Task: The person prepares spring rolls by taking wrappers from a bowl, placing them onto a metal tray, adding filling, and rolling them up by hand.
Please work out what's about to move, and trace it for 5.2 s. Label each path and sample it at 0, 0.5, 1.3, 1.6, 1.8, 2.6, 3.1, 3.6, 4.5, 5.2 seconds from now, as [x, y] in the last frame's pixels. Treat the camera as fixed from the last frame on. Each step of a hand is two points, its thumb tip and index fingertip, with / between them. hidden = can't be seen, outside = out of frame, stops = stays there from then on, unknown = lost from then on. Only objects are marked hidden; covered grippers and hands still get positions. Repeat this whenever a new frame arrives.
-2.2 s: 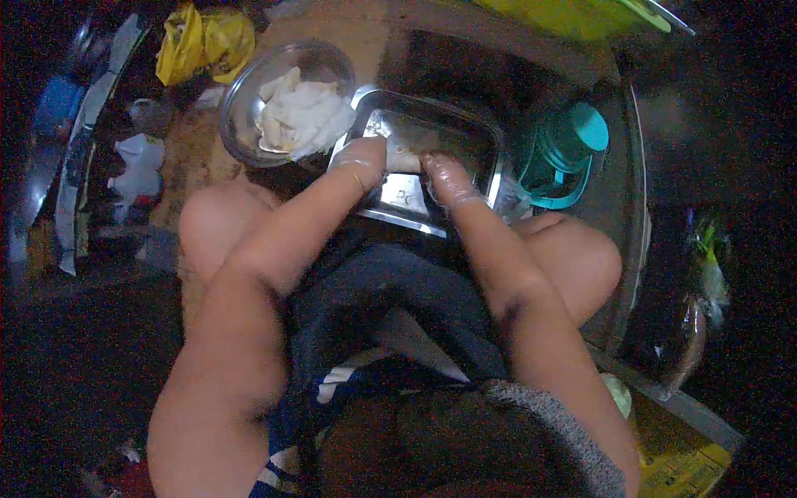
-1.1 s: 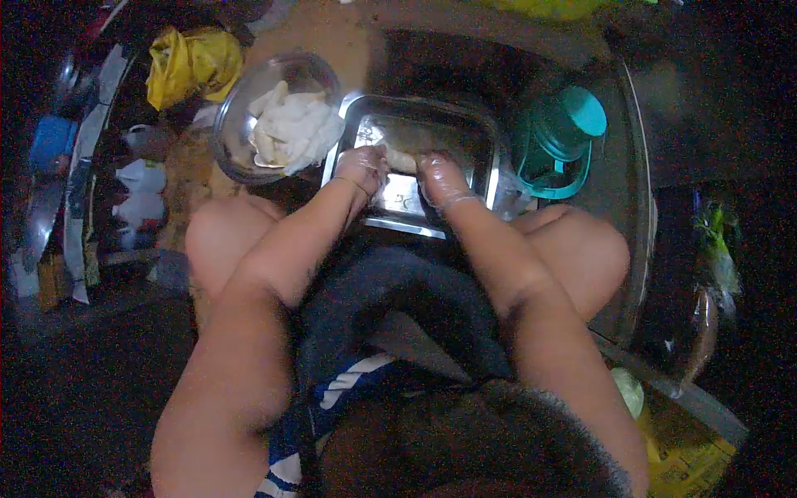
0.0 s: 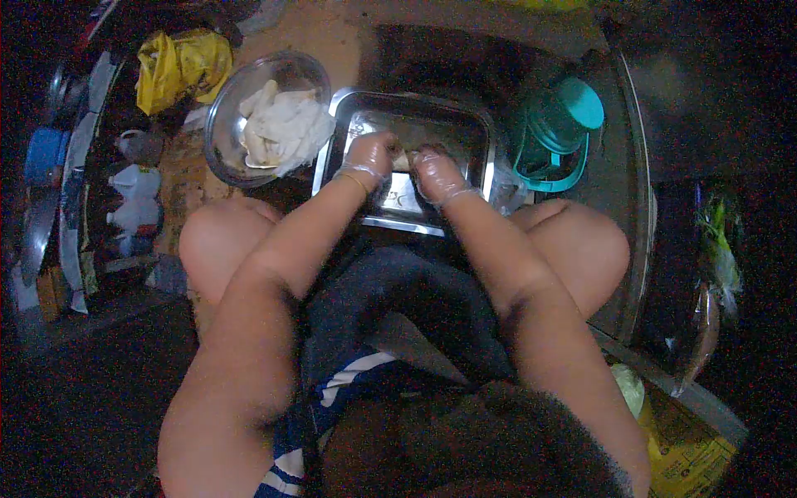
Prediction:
rolled spring roll: [401, 161] [406, 160] [413, 165] [412, 164] [413, 165] [412, 158] [411, 157] [413, 150] [408, 135] [411, 106]
left hand: [393, 152]/[396, 146] [396, 166]/[399, 158] [402, 175]/[406, 157] [403, 174]/[402, 157] [403, 168]/[399, 156] [401, 162]/[405, 153] [399, 157]/[397, 153] [399, 149]/[398, 144] [403, 132]/[396, 131] [394, 101]/[402, 101]
right hand: [420, 166]/[417, 165] [418, 160]/[416, 159] [419, 170]/[422, 155] [424, 186]/[424, 156] [423, 179]/[426, 152] [420, 172]/[425, 150] [420, 173]/[422, 148] [415, 148]/[416, 126] [557, 58]/[536, 52] [589, 87]/[572, 75]

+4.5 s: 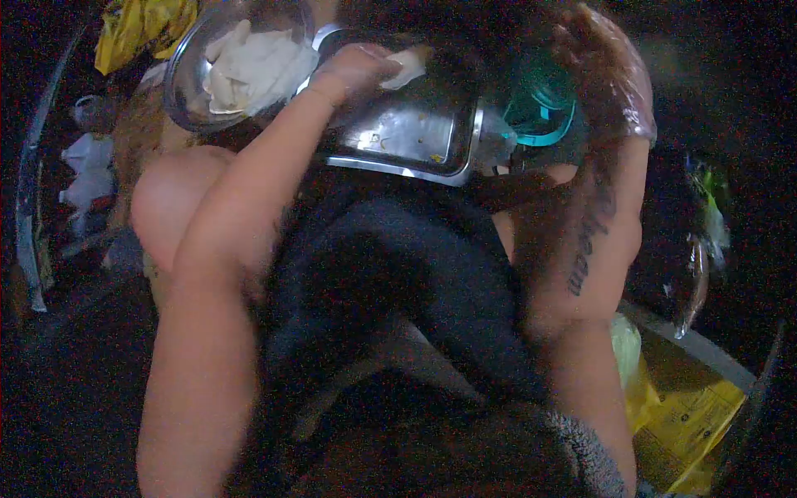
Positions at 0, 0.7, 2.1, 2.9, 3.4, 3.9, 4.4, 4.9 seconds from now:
rolled spring roll: [402, 67] [383, 44] [302, 64] hidden hidden hidden [142, 117] [142, 117]
left hand: [397, 67]/[388, 64] [390, 42]/[398, 39] [380, 71]/[373, 51] [196, 81]/[180, 90] unknown
right hand: [603, 27]/[577, 10] [630, 65]/[612, 46] [397, 46]/[408, 42] [523, 39]/[522, 27] unknown

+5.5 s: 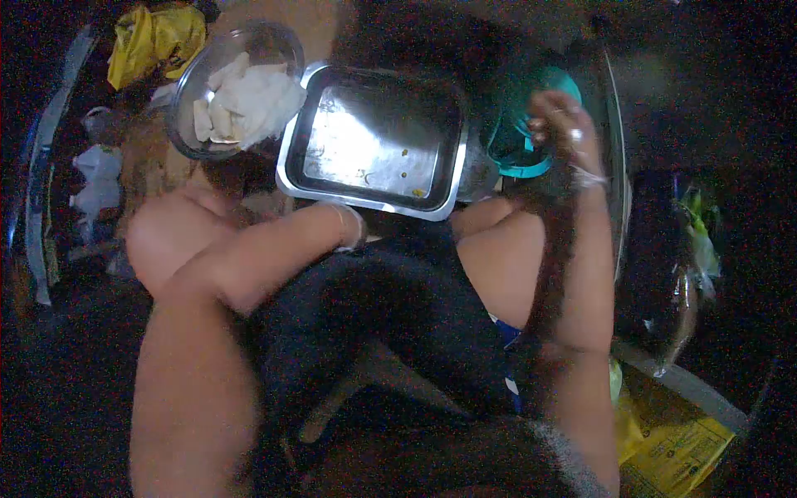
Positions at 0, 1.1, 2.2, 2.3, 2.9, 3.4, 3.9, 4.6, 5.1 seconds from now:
thin white spring roll wrapper: [265, 101] [265, 101] [263, 92] [262, 93] [246, 92] [250, 91] [249, 94] [247, 95] [318, 74]
left hand: [342, 242]/[347, 230] [263, 53]/[255, 49] [243, 71]/[237, 78] [241, 70]/[238, 75] [280, 109]/[271, 97] [266, 127]/[262, 115] [267, 129]/[263, 118] [230, 86]/[223, 80] [255, 47]/[273, 29]
right hand: [539, 101]/[535, 100] [406, 126]/[407, 117] [398, 142]/[401, 126] [396, 143]/[399, 127] [391, 149]/[394, 129] [390, 153]/[392, 133] [391, 155]/[392, 135] [389, 160]/[391, 138] [396, 101]/[367, 100]

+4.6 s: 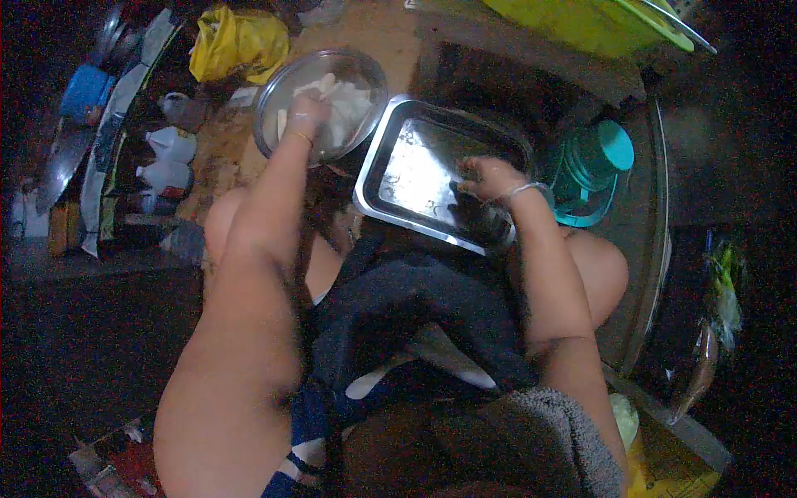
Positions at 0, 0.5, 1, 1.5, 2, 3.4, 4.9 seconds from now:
thin white spring roll wrapper: [341, 113] [411, 103] [449, 115] [492, 151] [485, 148] [540, 215] [469, 165]
left hand: [328, 102]/[321, 96] [365, 73]/[378, 61] [410, 96]/[418, 91] [451, 124]/[445, 106] [469, 123]/[468, 112] [502, 165]/[494, 162] [451, 125]/[442, 122]
right hand: [461, 187]/[464, 170] [471, 134]/[447, 132] [488, 128]/[484, 123] [518, 134]/[513, 125] [517, 138]/[517, 128] unknown

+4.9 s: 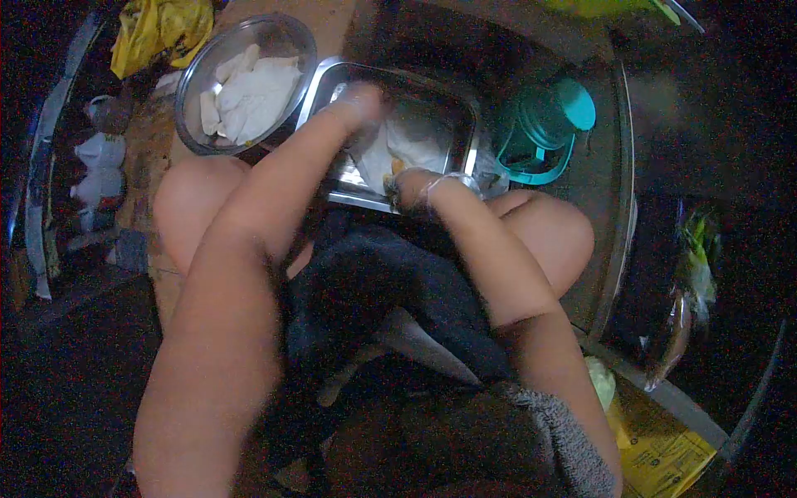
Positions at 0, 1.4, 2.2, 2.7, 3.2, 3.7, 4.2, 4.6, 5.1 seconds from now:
thin white spring roll wrapper: [401, 147] [407, 151] [391, 158] [404, 127] [440, 149] [423, 125] [333, 133] [367, 125] [393, 110]
left hand: [385, 111]/[377, 106] [394, 126]/[383, 119] [373, 135]/[376, 111] [388, 115]/[389, 100] [402, 155]/[429, 99] [389, 112]/[395, 107] [343, 86]/[347, 83] [374, 102]/[377, 92] [365, 96]/[369, 93]
right hand: [400, 195]/[396, 191] [395, 210]/[398, 200] [405, 166]/[420, 153] [416, 131]/[413, 117] [459, 132]/[458, 136] [440, 137]/[440, 124] [373, 187]/[371, 174] [392, 183]/[409, 152] [411, 115]/[405, 100]

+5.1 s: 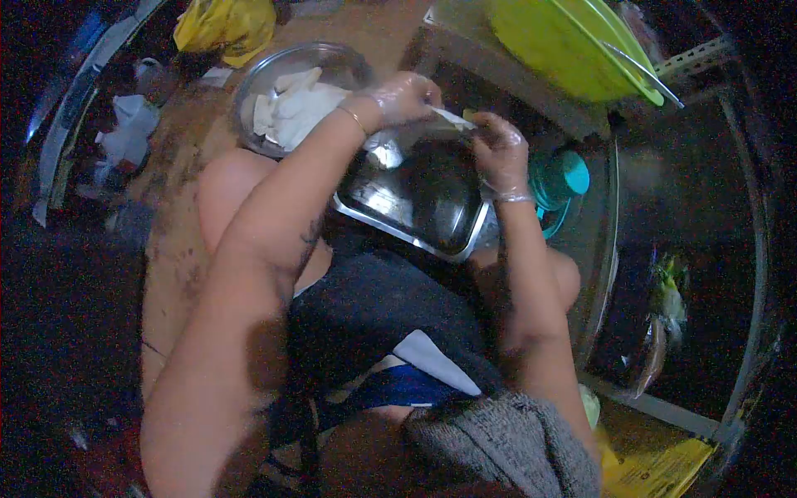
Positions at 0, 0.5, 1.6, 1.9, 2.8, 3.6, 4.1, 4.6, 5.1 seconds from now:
thin white spring roll wrapper: [442, 131] [421, 179] [431, 188] stops
handful of orange vegetable filling: hidden hidden hidden hidden [635, 32] [519, 113] [420, 186] [417, 201] [420, 197]
left hand: [431, 116]/[432, 114] [411, 137]/[415, 122] [437, 127]/[438, 106] [437, 135]/[436, 114] [442, 154]/[444, 133] [392, 153]/[395, 132] [401, 167]/[399, 152] [404, 189]/[403, 180] [402, 186]/[401, 176]
right hand: [473, 137]/[469, 123] [555, 113]/[563, 91] [593, 83]/[579, 71] [602, 79]/[588, 65] [646, 28]/[625, 12] [557, 108]/[525, 87] [429, 193]/[422, 180] [419, 209]/[428, 189] [414, 220]/[426, 186]

